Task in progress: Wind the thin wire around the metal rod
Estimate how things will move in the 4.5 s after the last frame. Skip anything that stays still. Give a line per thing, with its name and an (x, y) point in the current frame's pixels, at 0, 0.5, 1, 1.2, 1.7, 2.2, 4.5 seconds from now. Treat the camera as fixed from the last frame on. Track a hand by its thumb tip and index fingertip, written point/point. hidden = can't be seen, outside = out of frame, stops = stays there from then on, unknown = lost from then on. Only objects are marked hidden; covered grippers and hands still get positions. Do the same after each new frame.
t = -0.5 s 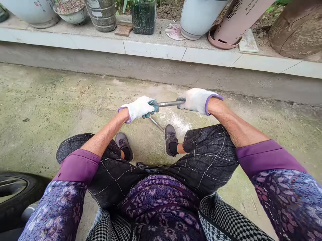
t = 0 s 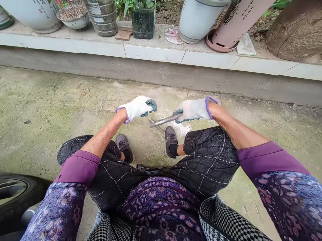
wire-wrapped metal rod: (168, 120) (167, 95) (172, 79) (173, 78) (187, 68) (178, 106) (187, 90)
thin silver wire: (164, 121) (163, 94) (167, 76) (171, 75) (183, 65) (175, 107) (185, 89)
left hand: (153, 111)/(156, 112) (158, 105)/(160, 107) (160, 105)/(165, 105) (160, 101)/(163, 104) (168, 106)/(174, 106) (169, 105)/(173, 105) (172, 95)/(175, 95)
right hand: (177, 121)/(177, 118) (176, 111)/(172, 109) (176, 94)/(175, 92) (179, 102)/(172, 100) (189, 85)/(190, 84) (186, 109)/(188, 106) (197, 102)/(190, 104)

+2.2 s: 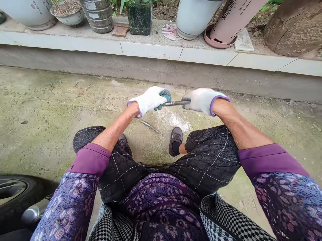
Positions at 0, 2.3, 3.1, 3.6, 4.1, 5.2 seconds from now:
wire-wrapped metal rod: (176, 103) (184, 86) (173, 114) (198, 54) (185, 94) (179, 83)
thin silver wire: (173, 104) (182, 86) (173, 113) (196, 51) (182, 94) (177, 81)
left hand: (167, 102)/(170, 102) (170, 92)/(172, 92) (173, 94)/(174, 94) (175, 97)/(178, 97) (172, 103)/(175, 105) (167, 106)/(172, 108)
right hand: (184, 107)/(186, 103) (194, 98)/(188, 101) (188, 119)/(186, 117) (202, 73)/(198, 76) (192, 96)/(196, 96) (181, 96)/(183, 95)

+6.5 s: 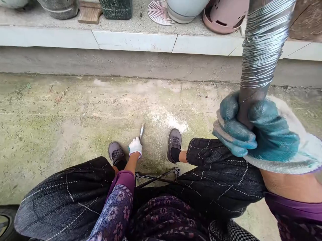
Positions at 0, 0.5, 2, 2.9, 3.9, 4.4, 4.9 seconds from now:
wire-wrapped metal rod: (263, 54) (227, 56) (123, 83) (137, 93) (139, 95) (157, 93) (180, 77)
short metal rod with wire supply: (141, 135) (141, 109) hidden hidden hidden hidden hidden
thin silver wire: (265, 44) (227, 56) (120, 75) (134, 89) (131, 92) (152, 88) (175, 73)
left hand: (146, 144)/(142, 141) (138, 113)/(134, 104) (143, 111)/(146, 107) (146, 121)/(149, 119) (135, 127)/(140, 124) (145, 125)/(148, 123) (150, 124)/(155, 120)
right hand: (248, 109)/(229, 116) (224, 107)/(211, 112) (144, 124)/(157, 119) (149, 124)/(157, 120) (151, 122)/(161, 119) (168, 127)/(172, 121) (182, 107)/(186, 106)

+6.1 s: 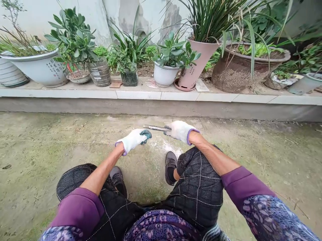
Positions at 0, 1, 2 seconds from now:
wire-wrapped metal rod: hidden (149, 121) (159, 141)
thin silver wire: (156, 128) (147, 120) (158, 141)
left hand: (147, 138)/(150, 138) (147, 126)/(146, 125) (151, 140)/(151, 141)

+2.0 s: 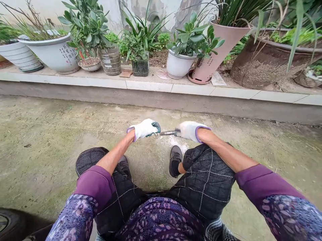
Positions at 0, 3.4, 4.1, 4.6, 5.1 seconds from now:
wire-wrapped metal rod: (168, 133) hidden (163, 138) (160, 131) (160, 119)
thin silver wire: (167, 133) (167, 125) (163, 138) (158, 132) (160, 119)
left hand: (159, 132)/(160, 133) (161, 132)/(165, 133) (158, 122)/(162, 121) (155, 118)/(161, 117) (148, 120)/(152, 116)

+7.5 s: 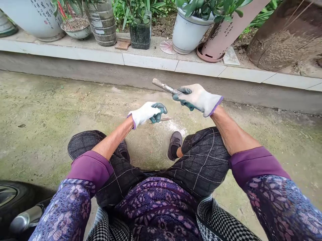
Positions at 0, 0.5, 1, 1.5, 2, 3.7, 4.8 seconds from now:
wire-wrapped metal rod: (170, 89) (170, 99) (168, 110) (163, 119) (162, 103) (169, 107) (168, 119)
thin silver wire: (169, 88) (168, 99) (167, 110) (162, 119) (162, 103) (167, 107) (167, 119)
left hand: (161, 113)/(166, 114) (161, 111)/(164, 112) (158, 112)/(162, 113) (156, 104)/(160, 105) (157, 105)/(160, 107) (159, 112)/(160, 113) (155, 116)/(157, 116)
right hand: (173, 100)/(174, 102) (175, 107)/(179, 106) (173, 116)/(177, 115) (170, 122)/(173, 123) (168, 114)/(167, 113) (174, 112)/(177, 112) (177, 121)/(181, 120)

